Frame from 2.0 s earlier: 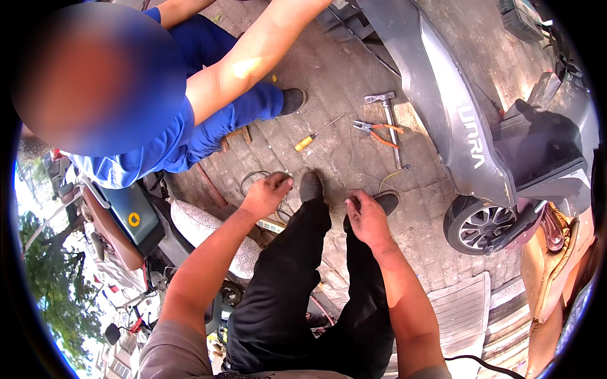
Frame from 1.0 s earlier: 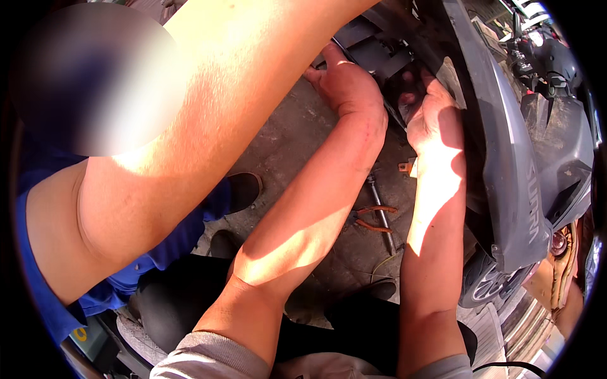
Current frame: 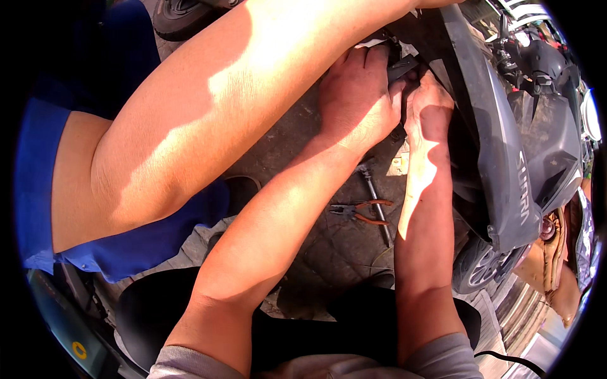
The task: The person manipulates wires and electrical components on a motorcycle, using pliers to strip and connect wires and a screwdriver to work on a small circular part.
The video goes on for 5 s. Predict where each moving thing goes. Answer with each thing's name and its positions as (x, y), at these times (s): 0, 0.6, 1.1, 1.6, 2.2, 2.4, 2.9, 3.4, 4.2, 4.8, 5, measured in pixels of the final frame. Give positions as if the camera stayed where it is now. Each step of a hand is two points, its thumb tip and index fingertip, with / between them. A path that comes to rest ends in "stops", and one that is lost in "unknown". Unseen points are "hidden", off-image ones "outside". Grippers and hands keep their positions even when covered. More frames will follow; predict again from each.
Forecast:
orange-handled pliers: (358, 210) (358, 210) (358, 210) (358, 210) (358, 210) (358, 210) (358, 210) (358, 210) (353, 221) (397, 249) (403, 201)
white wire with yellow ends: hidden hidden hidden hidden hidden hidden hidden hidden hidden (386, 208) (382, 154)
left hand: (397, 79)/(386, 57) (401, 68)/(398, 58) (452, 64)/(419, 41) (463, 33)/(419, 27) (431, 87)/(419, 47) (437, 87)/(426, 49) (428, 90)/(422, 52) (432, 71)/(436, 42) (404, 62)/(415, 42) (412, 67)/(421, 51) (401, 55)/(410, 39)
right hand: (423, 61)/(422, 54) (447, 88)/(434, 58) (448, 69)/(433, 57) (441, 66)/(427, 56) (439, 82)/(424, 66) (440, 95)/(426, 73) (442, 77)/(432, 66) (427, 74)/(417, 52) (371, 238)/(376, 227) (417, 283)/(395, 281) (425, 264)/(397, 250)

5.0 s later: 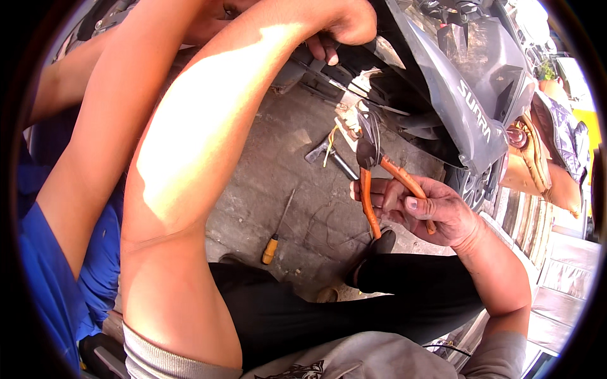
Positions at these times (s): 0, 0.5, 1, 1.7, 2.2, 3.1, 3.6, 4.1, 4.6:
orange-handled pliers: (375, 163) (385, 208) (383, 221) (392, 176) (367, 114) (403, 85) (394, 72) (386, 67) (376, 74)
white wire with yellow ends: (343, 131) (369, 169) (362, 224) (378, 190) hidden hidden hidden hidden hidden
left hand: (332, 40)/(336, 23) (345, 40)/(348, 26) (337, 28)/(339, 17) (336, 27)/(338, 19) (343, 34)/(344, 26) (360, 41)/(358, 37) (338, 39)/(334, 38) (333, 51)/(319, 50) (361, 8)/(341, 31)
right hand: (413, 207)/(385, 205) (418, 240)/(395, 218) (417, 231)/(412, 227) (401, 215)/(397, 213) (384, 175)/(371, 167) (419, 102)/(389, 73) (395, 81)/(369, 89) (362, 93)/(365, 106) (354, 109)/(351, 110)

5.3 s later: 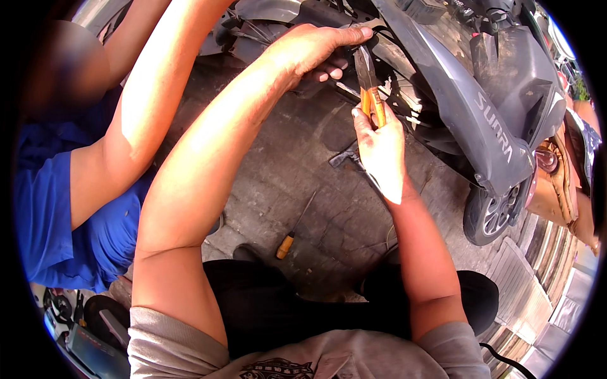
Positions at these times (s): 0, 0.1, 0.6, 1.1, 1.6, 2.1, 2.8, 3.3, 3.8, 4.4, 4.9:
orange-handled pliers: (369, 87) (366, 86) (372, 93) (350, 98) (367, 88) (370, 77) (368, 73) (355, 88) (370, 84) (378, 82) (377, 79)
left hand: (376, 36)/(349, 56) (369, 30)/(356, 51) (369, 40)/(345, 56) (367, 43)/(335, 55) (357, 46)/(323, 66) (349, 44)/(331, 63) (344, 52)/(341, 65) (333, 48)/(334, 58) (343, 54)/(336, 62) (355, 54)/(347, 60) (355, 58)/(350, 64)
right hand: (356, 110)/(361, 109) (356, 105)/(364, 104) (371, 131)/(372, 118) (356, 137)/(342, 116) (378, 108)/(369, 101) (389, 108)/(381, 101) (381, 100)/(364, 91) (351, 115)/(344, 112) (374, 114)/(366, 95) (375, 96)/(382, 103) (381, 100)/(387, 96)

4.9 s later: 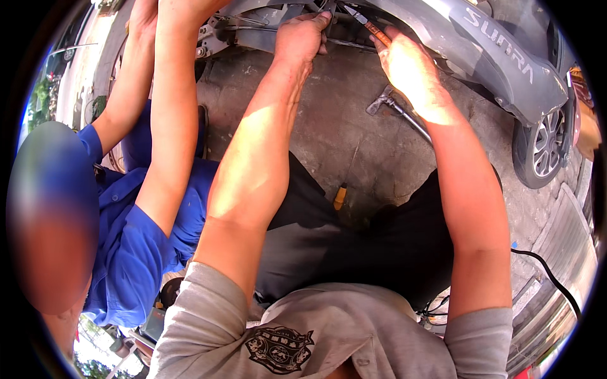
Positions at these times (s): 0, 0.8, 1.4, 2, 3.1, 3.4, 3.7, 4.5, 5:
orange-handled pliers: (366, 24) (374, 37) (380, 29) (364, 29) (362, 34) (368, 40) (389, 47) (348, 144) (348, 144)
left hand: (330, 15)/(331, 21) (322, 9)/(324, 11) (311, 20)/(311, 21) (316, 22)/(323, 17) (314, 21)/(324, 27) (322, 18)/(325, 25) (319, 19)/(306, 15) (316, 29)/(309, 21) (317, 24)/(303, 12)
right hand: (378, 45)/(385, 37) (377, 57)/(381, 47) (367, 49)/(364, 51) (362, 32)/(342, 53) (354, 50)/(373, 56) (360, 64)/(371, 63) (376, 71)/(379, 69) (342, 6)/(337, 6) (336, 9)/(329, 8)

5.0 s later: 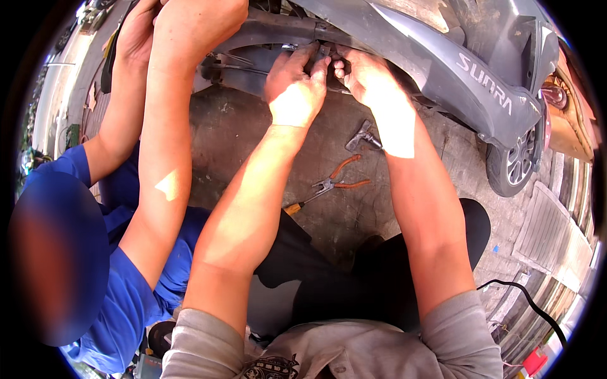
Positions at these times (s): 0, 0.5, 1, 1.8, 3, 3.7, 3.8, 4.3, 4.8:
white wire with yellow ends: hidden hidden hidden hidden (382, 143) (377, 135) (382, 130) (390, 118) (375, 151)
short thin tie wire: hidden hidden hidden hidden (331, 88) (356, 137) (356, 133) hidden hidden
left hand: (327, 59)/(314, 45) (336, 50)/(336, 39) (358, 59)/(348, 51) (323, 62)/(317, 65) (325, 67)/(322, 73) (353, 144)/(348, 145) (352, 147)/(346, 147) (377, 107)/(391, 129) (363, 152)/(350, 161)
right hand: (341, 46)/(334, 44) (333, 39)/(321, 34) (359, 94)/(363, 87) (344, 82)/(343, 74) (348, 92)/(345, 89) (379, 137)/(388, 139) (382, 131)/(387, 135) (403, 121)/(397, 127) (393, 149)/(392, 152)

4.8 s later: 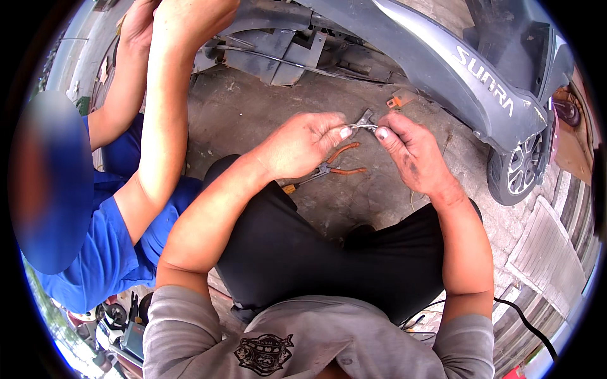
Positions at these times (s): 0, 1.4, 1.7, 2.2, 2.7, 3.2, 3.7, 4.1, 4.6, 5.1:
white wire with yellow ends: (361, 126) (339, 65) (335, 63) (317, 57) (309, 61) (305, 61) (274, 64) (246, 69) (241, 54) (310, 45)
left hand: (352, 128)/(339, 138) (318, 42)/(329, 50) (317, 42)/(324, 50) (313, 36)/(317, 45) (323, 35)/(312, 44) (313, 36)/(307, 45) (317, 45)/(297, 41) (319, 52)/(298, 43) (316, 42)/(299, 42) (299, 41)/(282, 41)
right hand: (381, 127)/(382, 132) (335, 101)/(334, 108) (329, 97)/(326, 106) (298, 80)/(290, 89) (285, 71)/(270, 74) (281, 77)/(263, 83) (285, 78)/(269, 76) (291, 79)/(269, 77) (287, 73)/(266, 76) (309, 57)/(313, 65)

